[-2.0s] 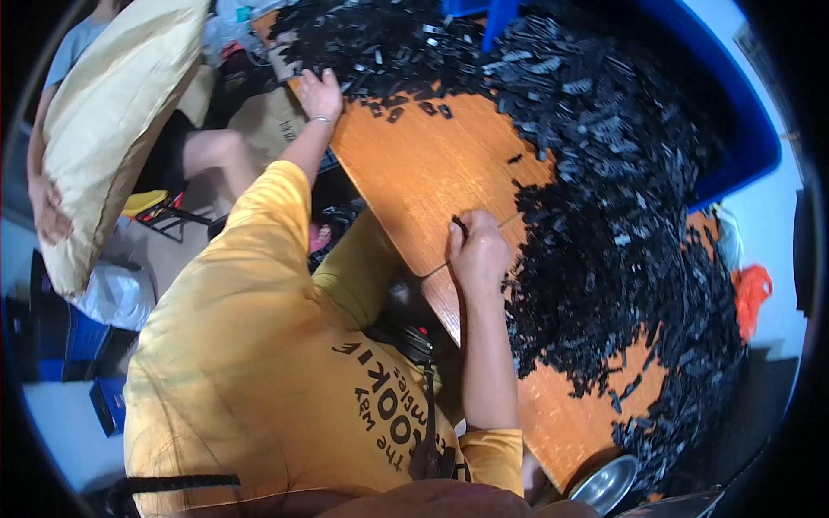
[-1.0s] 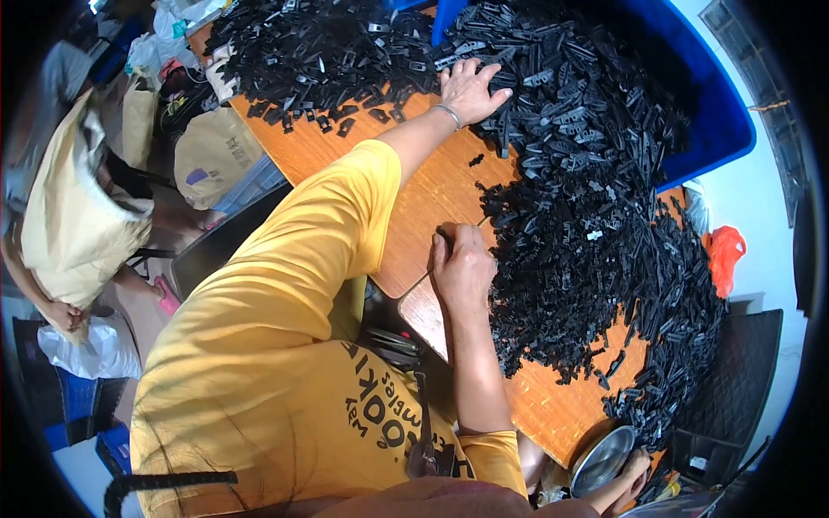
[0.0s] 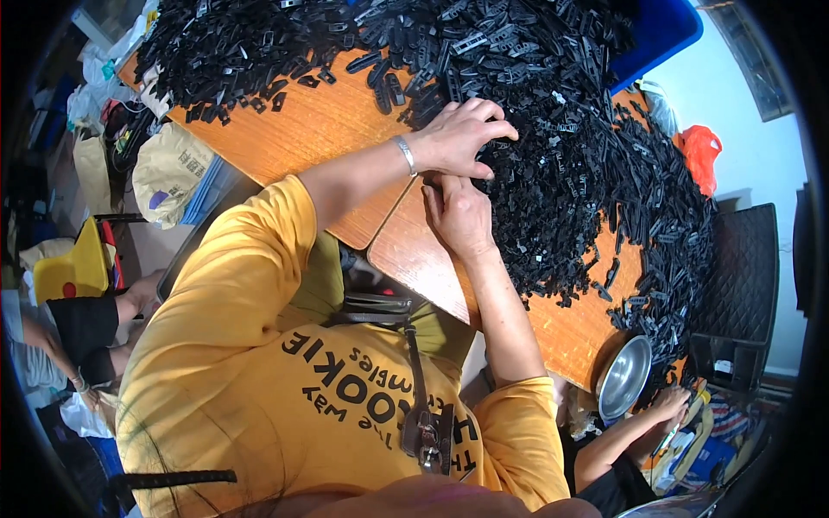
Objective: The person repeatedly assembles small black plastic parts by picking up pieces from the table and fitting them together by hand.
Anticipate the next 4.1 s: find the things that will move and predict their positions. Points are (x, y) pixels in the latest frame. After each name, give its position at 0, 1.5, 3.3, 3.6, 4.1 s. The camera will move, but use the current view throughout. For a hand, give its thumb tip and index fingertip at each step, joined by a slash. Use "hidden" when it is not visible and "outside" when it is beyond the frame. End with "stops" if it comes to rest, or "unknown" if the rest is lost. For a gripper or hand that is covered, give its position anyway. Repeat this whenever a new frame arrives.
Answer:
long black plastic clip: hidden (400, 130) (403, 161) (402, 166) (369, 190)
small black plastic insert: (430, 181) (426, 176) (417, 179) (411, 175) hidden
left hand: (490, 169)/(511, 139) (381, 129)/(392, 122) (407, 174)/(420, 140) (403, 175)/(414, 140) (372, 205)/(380, 177)
right hand: (431, 187)/(437, 177) (426, 183)/(438, 180) (418, 186)/(428, 186) (412, 185)/(421, 184) (373, 212)/(386, 205)

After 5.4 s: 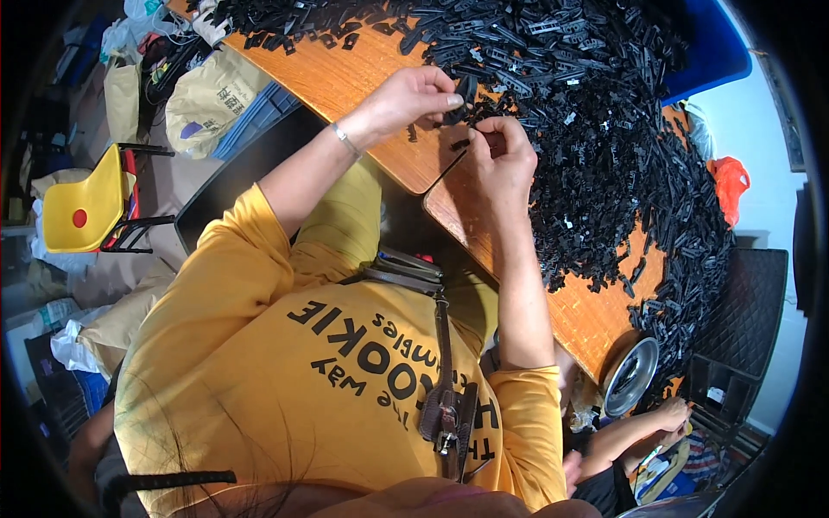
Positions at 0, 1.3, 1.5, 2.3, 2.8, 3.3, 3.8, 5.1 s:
long black plastic clip: (460, 100) (481, 122) (477, 128) (457, 131) (327, 160) hidden hidden hidden
long black plastic clip: hidden hidden hidden hidden hidden hidden (479, 67) (484, 102)
small black plastic insert: (460, 144) (489, 140) (486, 137) hidden hidden hidden hidden hidden
small black plastic insert: hidden hidden hidden hidden hidden (441, 115) (475, 116) (485, 122)
left hand: (456, 101)/(454, 98) (474, 111)/(493, 112) (475, 113)/(492, 115) (461, 149)/(473, 132) (333, 173)/(336, 165) (428, 70)/(426, 60) (464, 73)/(466, 59) (475, 91)/(486, 96)
right hand: (470, 135)/(480, 131) (491, 150)/(499, 149) (493, 151)/(499, 147) (456, 155)/(468, 154) (400, 163)/(411, 155) (443, 121)/(447, 112) (473, 125)/(484, 118) (494, 123)/(501, 121)

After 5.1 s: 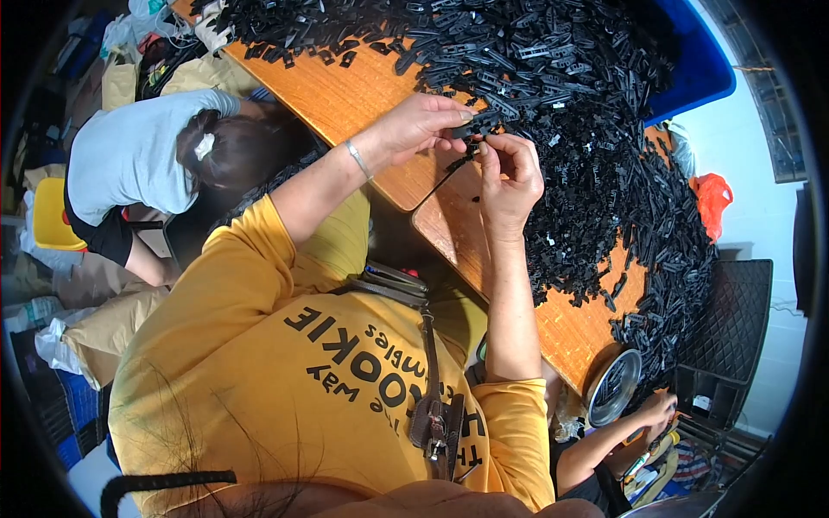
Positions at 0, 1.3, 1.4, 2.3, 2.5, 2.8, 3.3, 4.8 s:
long black plastic clip: (474, 124) (340, 182) (337, 182) hidden hidden hidden hidden hidden
long black plastic clip: hidden hidden hidden (409, 58) (410, 71) (437, 102) (449, 118) hidden
small black plastic insert: hidden hidden hidden (422, 148) (435, 142) (449, 124) (461, 119) hidden
left hand: (466, 114)/(476, 118) (333, 191)/(348, 167) (326, 191)/(342, 167) (404, 64)/(397, 57) (405, 72)/(410, 67) (431, 98)/(443, 95) (445, 113)/(465, 104) (306, 149)/(305, 147)
right hand: (483, 145)/(491, 143) (345, 199)/(361, 187) (340, 199)/(356, 187) (423, 152)/(433, 149) (432, 147)/(447, 154) (444, 132)/(457, 135) (464, 128)/(473, 128) (450, 129)/(453, 123)

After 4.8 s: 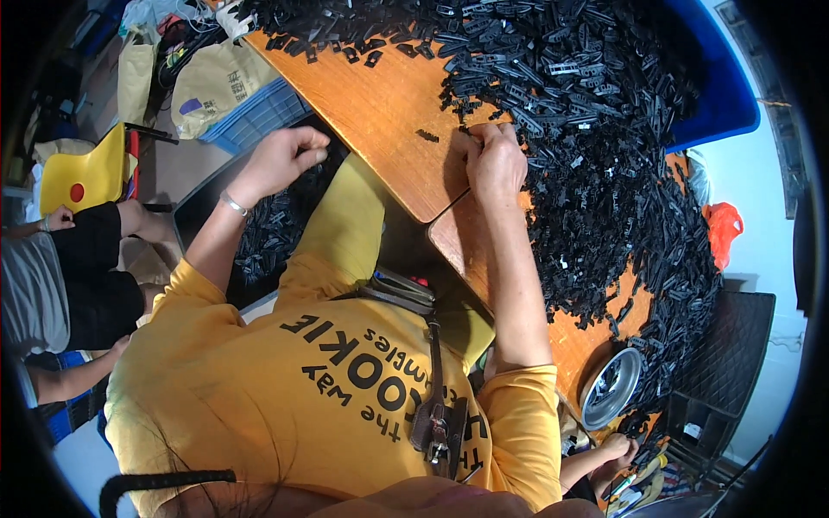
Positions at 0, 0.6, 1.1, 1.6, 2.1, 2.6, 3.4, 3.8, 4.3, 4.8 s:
long black plastic clip: hidden hidden hidden hidden (481, 89) (495, 126) (481, 150) (475, 148) (421, 149) hidden
small black plastic insert: hidden (476, 135) (469, 141) (457, 152) (470, 155) (502, 139) (494, 145) hidden hidden hidden
left hand: (325, 150)/(323, 147) (469, 81)/(461, 72) (457, 81)/(457, 74) (469, 96)/(463, 81) (463, 90)/(467, 77) (493, 135)/(498, 120) (478, 154)/(490, 134) (474, 160)/(486, 138) (428, 163)/(438, 141) (385, 111)/(393, 97)
right hand: (474, 142)/(477, 136) (475, 139)/(484, 133) (465, 149)/(483, 146) (452, 161)/(472, 161) (475, 146)/(487, 148) (505, 144)/(515, 145) (494, 156)/(503, 154) (484, 164)/(493, 165) (414, 174)/(441, 173) (455, 129)/(459, 123)

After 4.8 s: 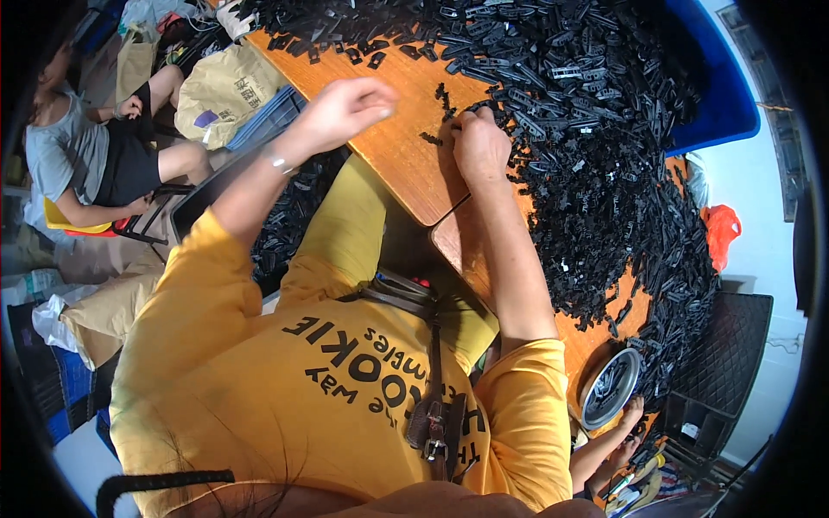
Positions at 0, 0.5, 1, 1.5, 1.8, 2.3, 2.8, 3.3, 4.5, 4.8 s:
long black plastic clip: hidden hidden (485, 114) (495, 129) (483, 138) (399, 161) hidden hidden hidden hidden
long black plastic clip: hidden hidden hidden hidden hidden hidden hidden (490, 63) (482, 144) (495, 139)
small black plastic insert: (456, 126) (489, 150) (498, 133) (499, 143) hidden hidden hidden hidden hidden hidden
small black plastic insert: hidden hidden hidden hidden hidden (432, 139) (444, 150) (456, 163) (499, 166) (504, 172)
left hand: (388, 112)/(396, 98) (472, 114)/(465, 101) (484, 122)/(494, 109) (494, 142)/(508, 127) (484, 153)/(496, 138) (390, 171)/(407, 153) (423, 74)/(427, 64) (467, 76)/(472, 66) (486, 154)/(490, 122) (494, 146)/(505, 118)
right hand: (457, 130)/(461, 124) (489, 155)/(499, 150) (502, 138)/(515, 140) (506, 147)/(512, 148) (499, 159)/(503, 158) (395, 183)/(411, 179) (425, 148)/(436, 142) (459, 170)/(463, 153) (503, 169)/(515, 171) (504, 179)/(516, 178)

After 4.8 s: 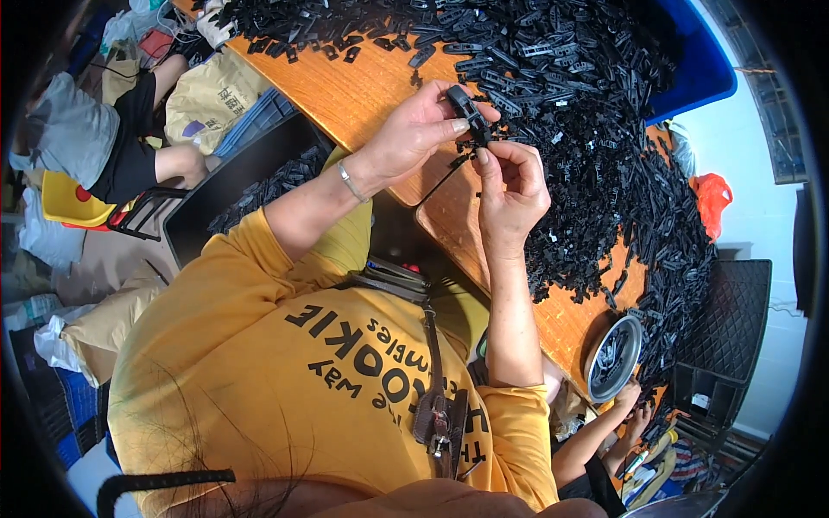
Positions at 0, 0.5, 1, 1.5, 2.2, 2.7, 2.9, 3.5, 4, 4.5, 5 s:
long black plastic clip: (468, 114) (470, 120) (451, 140) hidden hidden hidden hidden hidden hidden hidden hidden
long black plastic clip: (422, 56) (422, 56) (422, 56) (422, 56) (422, 53) (447, 84) (461, 97) (462, 122) (458, 115) (426, 125) hidden
small black plastic insert: hidden hidden hidden hidden (428, 108) (468, 104) (478, 107) (474, 115) hidden hidden hidden
left hand: (466, 120)/(476, 93) (472, 134)/(482, 102) (457, 157)/(469, 130) (311, 148)/(321, 133) (415, 60)/(411, 51) (458, 93)/(461, 79) (470, 109)/(475, 90) (453, 113)/(473, 110) (456, 126)/(468, 111) (438, 139)/(442, 128) (339, 88)/(342, 79)
right hand: (480, 151)/(492, 149) (479, 137)/(487, 136) (443, 163)/(463, 159) (401, 138)/(412, 137) (435, 116)/(438, 109) (463, 113)/(483, 120) (477, 113)/(496, 119) (478, 123)/(487, 123) (466, 128)/(475, 126) (426, 152)/(442, 149) (414, 90)/(422, 84)

